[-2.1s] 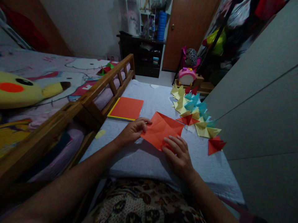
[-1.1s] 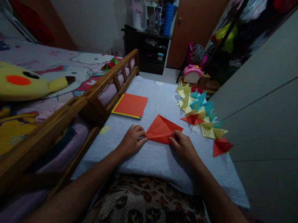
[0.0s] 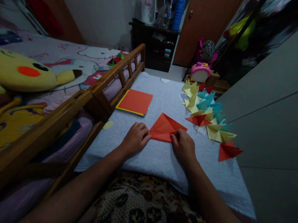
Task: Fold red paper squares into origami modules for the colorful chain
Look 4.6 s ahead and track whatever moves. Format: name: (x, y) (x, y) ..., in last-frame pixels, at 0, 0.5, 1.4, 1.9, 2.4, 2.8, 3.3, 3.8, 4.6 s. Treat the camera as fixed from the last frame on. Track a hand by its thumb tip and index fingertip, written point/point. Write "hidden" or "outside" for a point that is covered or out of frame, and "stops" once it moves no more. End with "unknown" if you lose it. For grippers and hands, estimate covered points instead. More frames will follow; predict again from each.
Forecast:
left hand: (150, 136)/(148, 137) (165, 155)/(168, 144) (166, 168)/(163, 144) (166, 167)/(160, 143) (165, 166)/(158, 142) (164, 166)/(157, 141) (154, 163)/(149, 140) (162, 163)/(164, 145) (161, 163)/(155, 141)
right hand: (173, 135)/(174, 137) (173, 135)/(173, 133) (174, 134)/(175, 131) (174, 134)/(175, 131) stops

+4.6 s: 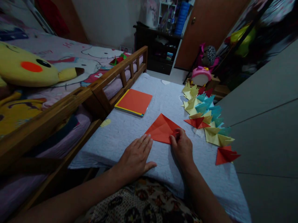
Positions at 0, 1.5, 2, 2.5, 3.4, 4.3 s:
red origami paper sheet: (163, 129) (164, 129) (164, 131) (164, 130) (176, 132) (167, 135)
left hand: (157, 164)/(152, 142) (157, 157)/(157, 143) (151, 155)/(152, 142) (150, 153)/(154, 142) (155, 138)/(161, 142) (149, 140)/(152, 139)
right hand: (172, 135)/(174, 130) (158, 155)/(160, 141) (178, 156)/(177, 146) (180, 133)/(181, 123) (188, 145)/(193, 132) (171, 150)/(167, 150)

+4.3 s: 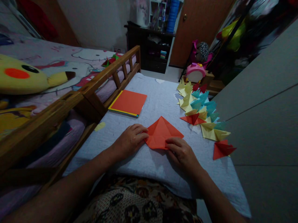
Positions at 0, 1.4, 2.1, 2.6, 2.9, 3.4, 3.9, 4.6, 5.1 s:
red origami paper sheet: (163, 134) (163, 132) (163, 131) (166, 129) stops
left hand: (145, 140)/(149, 139) (144, 136)/(143, 138) (152, 146)/(156, 142) (154, 150)/(158, 139) (154, 150)/(156, 138) (154, 151)/(159, 138) (157, 156)/(161, 139) (153, 137)/(157, 130) (145, 130)/(145, 131)
right hand: (168, 149)/(164, 149) (170, 145)/(164, 141) (169, 144)/(165, 140) (168, 143)/(164, 140) (169, 143)/(165, 140) (168, 141)/(164, 139) (168, 141)/(164, 138) (169, 144)/(171, 131) (169, 143)/(169, 138)

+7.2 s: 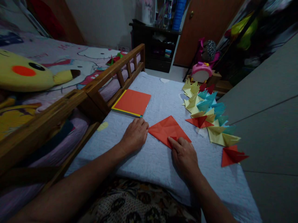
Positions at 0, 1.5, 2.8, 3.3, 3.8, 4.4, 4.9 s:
left hand: (147, 130)/(147, 131) (157, 159)/(159, 139) (158, 157)/(161, 143) (153, 157)/(155, 139) (159, 160)/(160, 139) stops

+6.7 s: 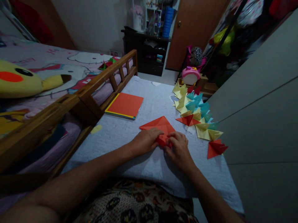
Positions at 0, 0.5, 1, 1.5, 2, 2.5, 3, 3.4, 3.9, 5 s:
left hand: (156, 142)/(163, 136) (140, 138)/(149, 141) (139, 137)/(147, 136) (140, 138)/(140, 140) (140, 137)/(139, 138) (140, 135)/(138, 137) (152, 155)/(157, 145) (152, 159)/(155, 144) stops
right hand: (167, 146)/(166, 145) (173, 146)/(167, 139) (168, 148)/(162, 142) (163, 147)/(159, 145) (163, 138)/(166, 143) (164, 137)/(162, 130) (163, 137)/(163, 130) (164, 138)/(161, 136) (164, 139)/(161, 138) (163, 136)/(161, 137)

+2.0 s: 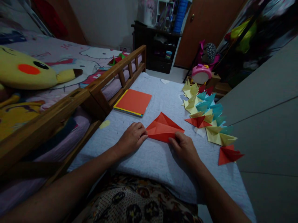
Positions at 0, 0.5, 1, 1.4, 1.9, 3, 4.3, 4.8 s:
left hand: (147, 135)/(146, 137) (147, 134)/(145, 135) (158, 155)/(164, 145) (158, 159)/(162, 144) (158, 159)/(161, 146) (157, 157)/(161, 144) (161, 160)/(163, 142) (160, 159)/(162, 143)
right hand: (171, 138)/(174, 144) (171, 138)/(170, 130) (171, 137)/(170, 130) (171, 138)/(168, 136) (171, 139)/(169, 139) (171, 137)/(168, 137) (166, 152)/(163, 140) (182, 156)/(179, 149)

